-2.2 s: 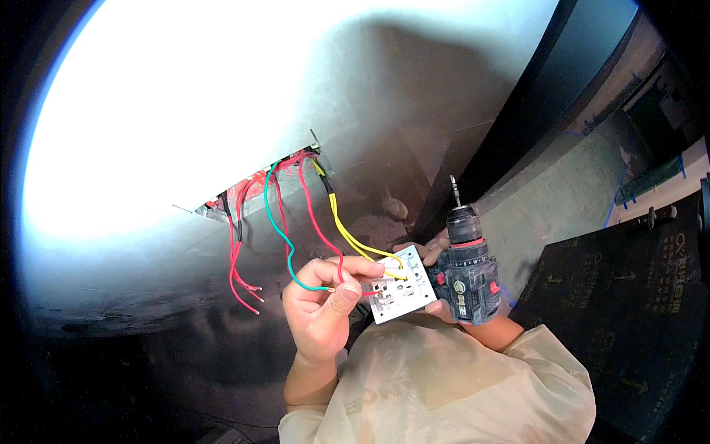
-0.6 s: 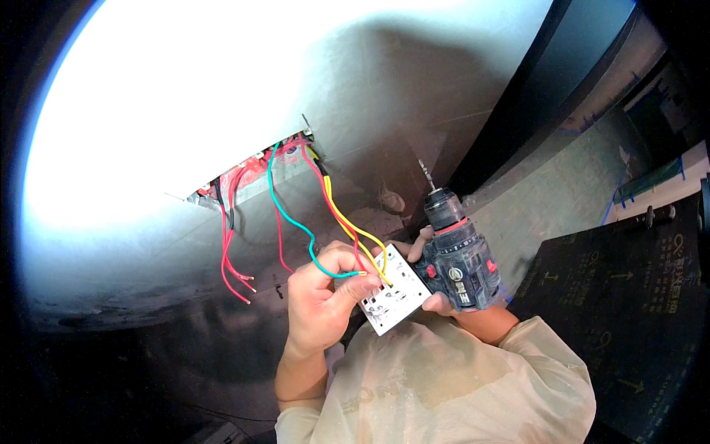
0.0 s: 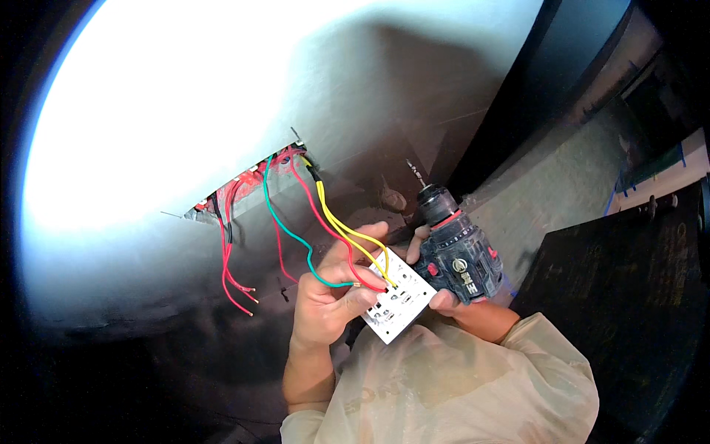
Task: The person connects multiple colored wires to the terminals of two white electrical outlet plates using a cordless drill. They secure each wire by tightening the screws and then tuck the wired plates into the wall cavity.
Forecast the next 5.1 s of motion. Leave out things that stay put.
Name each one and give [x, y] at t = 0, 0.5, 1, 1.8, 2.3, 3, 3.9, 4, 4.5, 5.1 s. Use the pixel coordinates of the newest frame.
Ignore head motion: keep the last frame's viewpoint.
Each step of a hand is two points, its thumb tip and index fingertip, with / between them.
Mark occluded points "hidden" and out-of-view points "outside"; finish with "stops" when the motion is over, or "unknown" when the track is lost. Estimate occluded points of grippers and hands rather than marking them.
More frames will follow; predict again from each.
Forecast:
black and red cordless drill: [455, 250] [489, 291] [471, 319] [468, 325] [456, 333] [448, 338] [448, 343] [450, 340] [494, 309] [477, 317]
white outlet plate: [395, 294] [377, 279] [386, 284] [377, 289] [369, 291] [361, 297] [363, 307] [363, 308] [356, 292] [399, 293]
red wire: [325, 225] [309, 228] [328, 235] [320, 234] [307, 234] [304, 236] [309, 230] [308, 231] [304, 227] [336, 222]
left hand: [381, 295]/[380, 282] [370, 293]/[362, 276] [374, 292]/[369, 280] [372, 303]/[363, 290] [362, 307]/[351, 292] [358, 314]/[345, 299] [353, 313]/[347, 306] [356, 313]/[347, 307] [349, 291]/[339, 284] [321, 276]/[372, 273]
right hand: [438, 304]/[416, 228] [463, 340]/[449, 292] [454, 352]/[451, 329] [450, 354]/[445, 317] [448, 351]/[430, 313] [442, 357]/[420, 316] [447, 356]/[421, 313] [450, 357]/[422, 313] [482, 330]/[455, 304] [417, 347]/[451, 266]

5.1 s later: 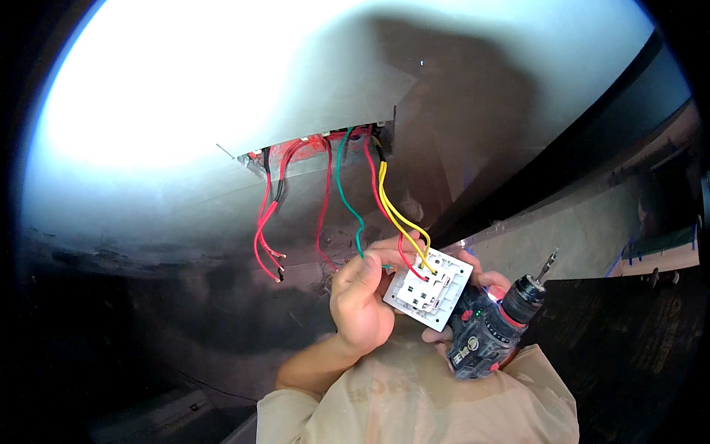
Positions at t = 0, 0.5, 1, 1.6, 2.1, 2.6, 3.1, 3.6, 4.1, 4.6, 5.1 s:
black and red cordless drill: [490, 326] [501, 301] [483, 294] [489, 305] [482, 311] [484, 305] [479, 307] [492, 331] [471, 328] [475, 326] [477, 325]
white outlet plate: [428, 287] [440, 267] [427, 258] [439, 262] [431, 267] [427, 259] [424, 262] [413, 254] [410, 248] stops
green wire: [354, 211] [331, 220] stops
red wire: [383, 208] [383, 208] [383, 208] [383, 208] [383, 208] [383, 208] [383, 208] [345, 208] [342, 206] hidden hidden
red wire: [324, 205] [323, 209] [347, 209] [324, 195] [373, 223] [373, 214] [367, 218] [358, 217] [353, 203] [344, 178] [346, 180]
left hand: [362, 252]/[410, 262] [301, 276]/[324, 275] [380, 258]/[388, 257] [334, 235]/[323, 224] [402, 271]/[395, 261] [413, 264]/[407, 253] [405, 281]/[402, 262] [395, 288]/[393, 256] [392, 284]/[386, 260] [393, 243]/[395, 229] [398, 243]/[396, 226]
right hand: [429, 345]/[475, 275] [441, 320]/[487, 254] [416, 307]/[465, 242] [425, 306]/[473, 256] [416, 318]/[469, 246] [404, 321]/[461, 235] [400, 334]/[453, 241] [452, 368]/[447, 312] [446, 357]/[452, 340] [450, 359]/[446, 340] [453, 363]/[447, 342]

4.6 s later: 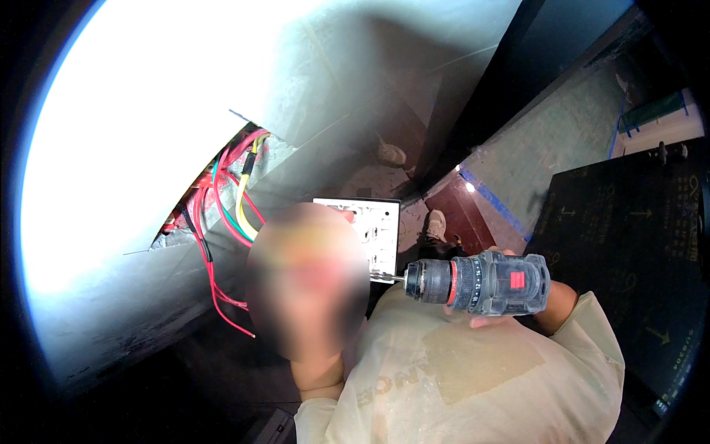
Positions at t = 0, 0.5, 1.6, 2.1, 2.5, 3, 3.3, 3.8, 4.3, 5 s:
black and red cordless drill: [483, 283] [485, 282] [482, 278] [473, 284] [468, 284] [460, 299] [460, 305] [484, 265] [460, 286] [472, 288]
white outlet plate: [362, 238] [365, 240] [357, 244] [355, 253] [353, 255] [356, 267] [353, 269] [379, 254] [373, 251] [382, 251]
green wire: [225, 213] [225, 213] [225, 213] [225, 213] [225, 213] [225, 213] [225, 213] [225, 213] [248, 249] [273, 237]
red wire: [252, 205] [253, 208] [263, 226] [271, 239] [272, 237] [266, 226] [257, 221] [289, 264] stops
left hand: [336, 247]/[337, 226] [340, 246]/[336, 224] [352, 282]/[340, 268] [349, 293]/[340, 277] [351, 290]/[340, 275] [351, 289]/[339, 277] [347, 293]/[334, 281] [367, 300]/[356, 266] [311, 296]/[297, 279] [351, 279]/[347, 267]
right hand: [467, 329]/[455, 310] [471, 332]/[456, 313] [466, 327]/[462, 309] [460, 330]/[456, 311] [456, 327]/[453, 310] [463, 323]/[428, 285] [470, 325]/[423, 281] [405, 313]/[425, 199] [391, 306]/[402, 226] [395, 307]/[416, 229]

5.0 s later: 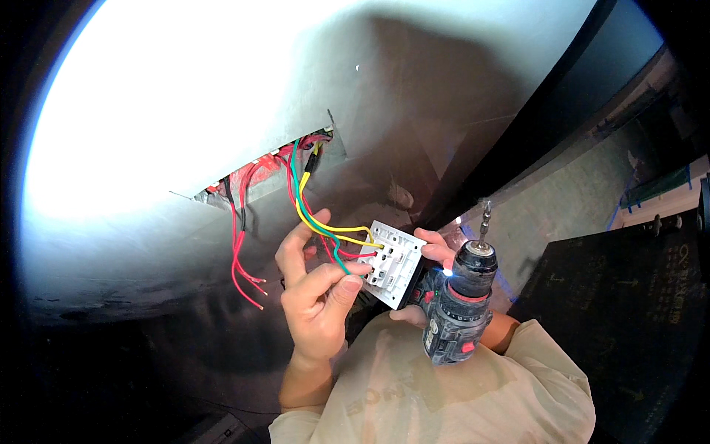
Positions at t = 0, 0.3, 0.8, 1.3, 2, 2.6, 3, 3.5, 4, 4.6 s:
black and red cordless drill: [459, 309] [467, 309] [463, 313] [478, 329] [470, 325] [466, 323] [464, 323] [459, 321] [455, 320] [440, 331]
white outlet plate: [390, 263] [394, 264] [390, 267] [385, 262] [390, 261] [385, 258] [387, 256] [383, 255] [378, 256] [365, 280]
green wire: [314, 223] [318, 222] [317, 226] [313, 227] [308, 231] [304, 231] [301, 233] [294, 230] stops
red wire: [326, 248] [326, 248] [326, 248] [314, 217] [310, 214] [308, 214] [305, 215] [300, 214] [297, 214] [283, 222]
left hand: [363, 278]/[363, 267] [362, 273]/[350, 262] [356, 279]/[322, 242] [360, 278]/[317, 248] [355, 281]/[319, 250] [359, 283]/[355, 272] [368, 285]/[355, 275] [359, 281]/[353, 275] [354, 279]/[349, 273] [360, 312]/[332, 249]
right hand: [388, 316]/[424, 250] [390, 319]/[427, 254] [388, 321]/[425, 264] [452, 361]/[445, 329] [446, 361]/[438, 333] [447, 359]/[440, 326] [448, 358]/[440, 319] [442, 355]/[435, 319] [440, 355]/[428, 313] [441, 355]/[417, 306]

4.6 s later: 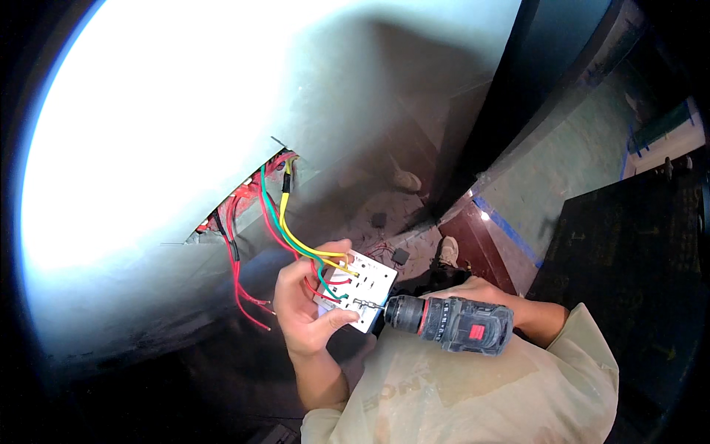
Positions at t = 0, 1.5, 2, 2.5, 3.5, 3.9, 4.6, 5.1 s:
black and red cordless drill: [453, 322] [482, 295] [471, 348] [489, 338] [540, 341] [502, 390] [481, 334] [488, 313]
white outlet plate: [357, 290] [344, 267] [396, 203] stops
white outlet plate: [401, 256] [401, 256] [401, 256] [401, 256] [480, 356] [394, 401] [343, 385] [363, 370]
green wire: [293, 244] [295, 221] [354, 165] stops
red wire: [286, 244] [296, 224] hidden hidden hidden hidden [335, 175] [335, 175]
red wire: [280, 240] [282, 226] [333, 182] stops
left hand: [364, 318]/[324, 261] [360, 283]/[324, 243] [356, 310]/[354, 302] [396, 277]/[387, 264] [450, 349]/[459, 335] [353, 382]/[368, 340] [379, 391]/[355, 357] [401, 369]/[373, 341]
right hand: [456, 346]/[425, 300] [472, 327]/[451, 293] [442, 360]/[451, 345] [477, 340]/[485, 334] [508, 372]/[514, 334] [472, 414]/[478, 376] [473, 382]/[466, 358] [495, 360]/[471, 337]

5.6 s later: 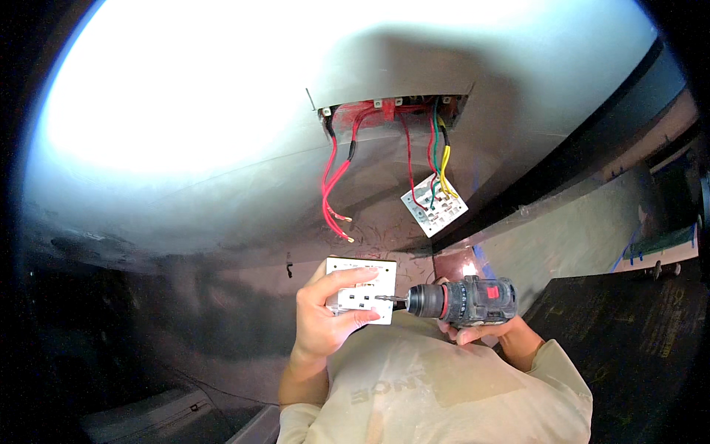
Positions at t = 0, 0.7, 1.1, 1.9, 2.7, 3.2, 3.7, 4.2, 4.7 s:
black and red cordless drill: [466, 302] [467, 297] [469, 301] [460, 301] [461, 298] [468, 301] [431, 321] [448, 319] [451, 318]
white outlet plate: [361, 291] [358, 285] [351, 281] [361, 284] [357, 278] [315, 267] [322, 270] [330, 274] [340, 279]
left hand: [381, 316]/[372, 276] [380, 311]/[371, 271] [373, 306]/[359, 265] [381, 310]/[373, 270] [379, 304]/[370, 265] [290, 281]/[293, 253] [313, 289]/[278, 253] [337, 295]/[290, 258] [353, 302]/[307, 261]
right hand: [460, 345]/[445, 319] [459, 342]/[444, 313] [460, 346]/[441, 316] [456, 344]/[442, 319] [455, 341]/[443, 317] [455, 346]/[448, 314] [414, 346]/[401, 303] [420, 354]/[418, 313] [426, 353]/[421, 321]

